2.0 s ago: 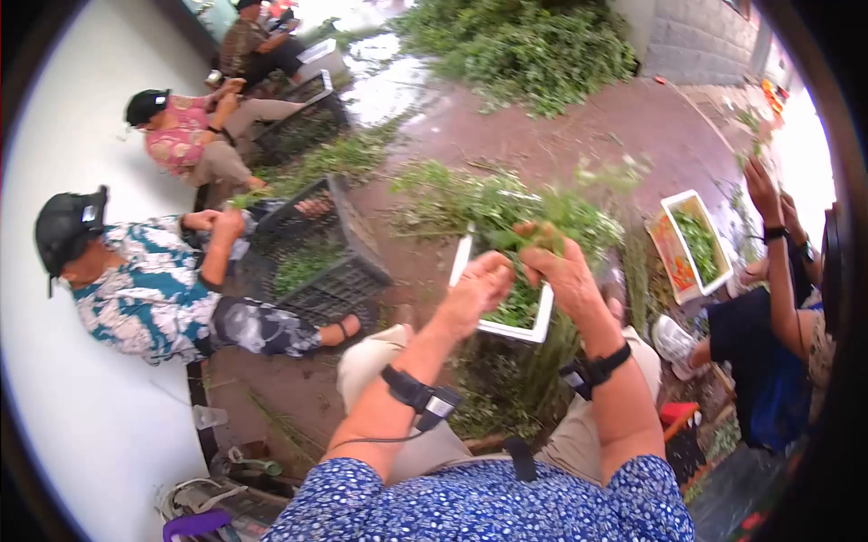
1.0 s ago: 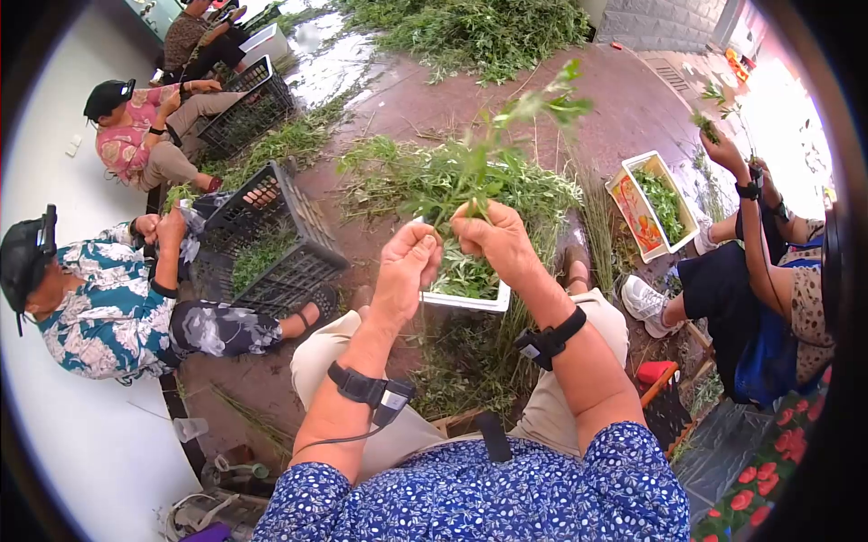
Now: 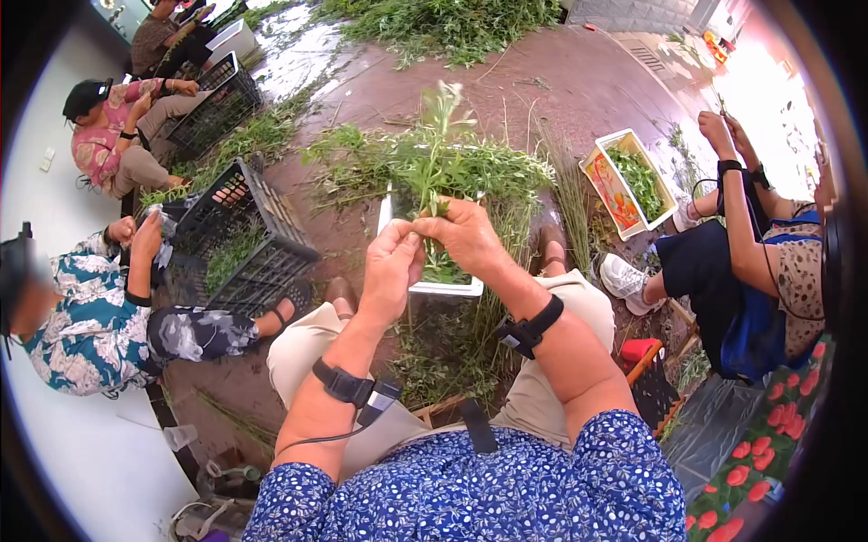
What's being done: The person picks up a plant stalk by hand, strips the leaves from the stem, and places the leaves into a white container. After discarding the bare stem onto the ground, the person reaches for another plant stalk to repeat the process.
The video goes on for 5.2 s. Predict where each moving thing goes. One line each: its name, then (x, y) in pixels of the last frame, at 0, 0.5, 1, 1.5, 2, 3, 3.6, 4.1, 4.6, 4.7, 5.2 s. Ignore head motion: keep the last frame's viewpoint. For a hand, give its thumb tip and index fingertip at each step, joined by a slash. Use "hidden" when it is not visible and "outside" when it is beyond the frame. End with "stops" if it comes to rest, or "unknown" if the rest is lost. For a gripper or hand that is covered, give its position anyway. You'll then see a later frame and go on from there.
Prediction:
slender green plant stalk: (430, 190) (420, 187) (418, 197) (402, 196) (421, 198) (423, 193) (416, 205) (426, 215) (393, 203) (394, 204) (418, 214)
left hand: (417, 234)/(421, 239) (404, 229)/(407, 236) (402, 226)/(407, 232) (399, 231)/(401, 233) (418, 227)/(421, 227) (404, 226)/(415, 231) (406, 229)/(412, 240) (409, 234)/(418, 248) (382, 229)/(389, 237) (383, 230)/(390, 239) (412, 232)/(419, 237)
right hand: (418, 221)/(418, 223) (436, 200)/(432, 184) (423, 229)/(425, 226) (421, 207)/(418, 200) (423, 214)/(436, 216) (442, 198)/(437, 189) (475, 175)/(474, 175) (438, 206)/(424, 199) (455, 190)/(453, 182) (443, 213)/(443, 192) (427, 200)/(423, 203)

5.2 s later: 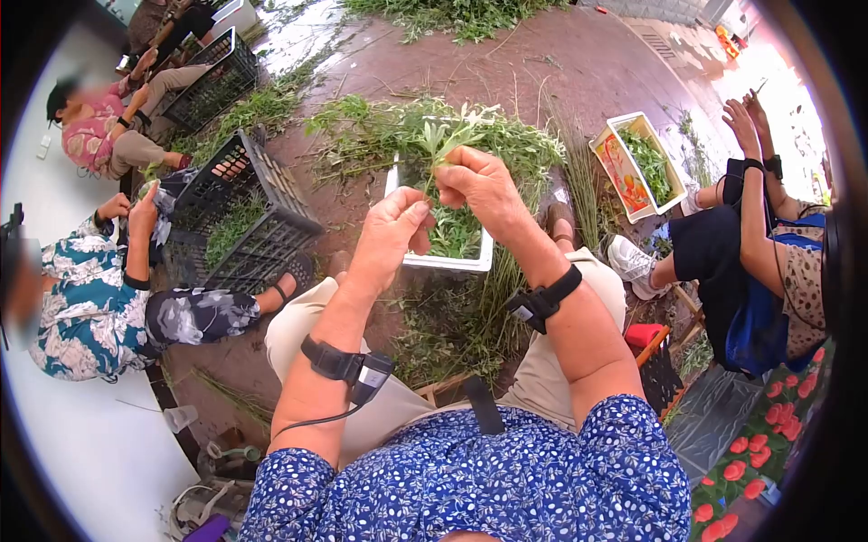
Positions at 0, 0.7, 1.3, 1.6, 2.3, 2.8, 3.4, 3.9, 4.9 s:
slender green plant stalk: (430, 183) (440, 179) (439, 178) (438, 188) (414, 180) (408, 215) (382, 247) (536, 274) hidden
left hand: (424, 202)/(430, 208) (428, 195)/(432, 204) (424, 199)/(433, 201) (427, 196)/(433, 204) (402, 195)/(408, 205) (410, 209)/(413, 221) (348, 185)/(360, 185) (371, 191)/(378, 179) (368, 204)/(375, 196)
right hand: (440, 168)/(435, 171) (501, 138)/(496, 137) (458, 163)/(447, 167) (441, 180)/(440, 185) (451, 178)/(451, 177) (527, 119)/(520, 124) (418, 318)/(415, 308) (518, 279)/(518, 278) (459, 157)/(455, 150)

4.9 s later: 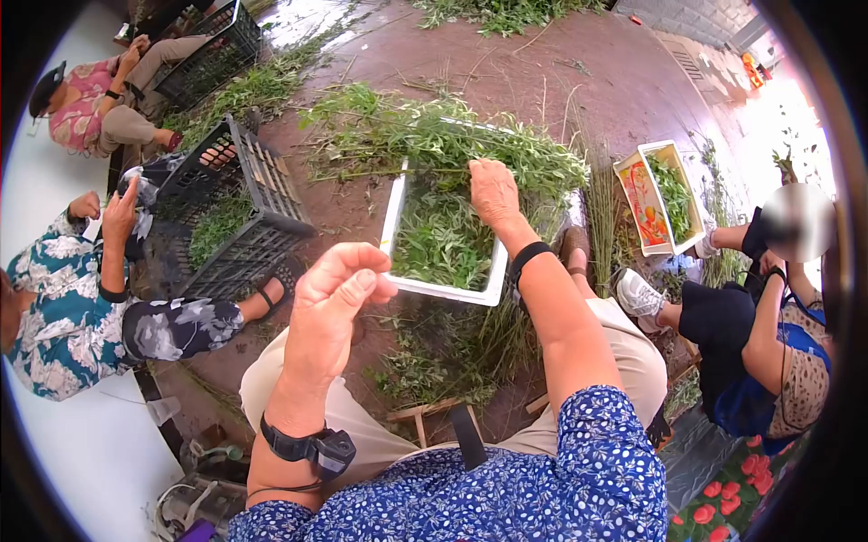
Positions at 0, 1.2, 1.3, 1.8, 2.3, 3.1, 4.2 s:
long leafy plant stalk: (441, 152) (440, 170) (438, 160) (491, 162) (509, 249) (386, 234) (359, 212)
left hand: (369, 273)/(378, 257) (374, 267)/(383, 257) (376, 261)/(387, 253) (381, 250)/(393, 244) (452, 275)/(459, 256) (388, 232)/(401, 229) (381, 219)/(386, 218)
right hand: (479, 176)/(475, 166) (518, 193)/(519, 181) (521, 186)/(519, 173) (597, 212)/(594, 202) (538, 244)/(538, 244) (431, 290)/(438, 241) (443, 274)/(444, 269)

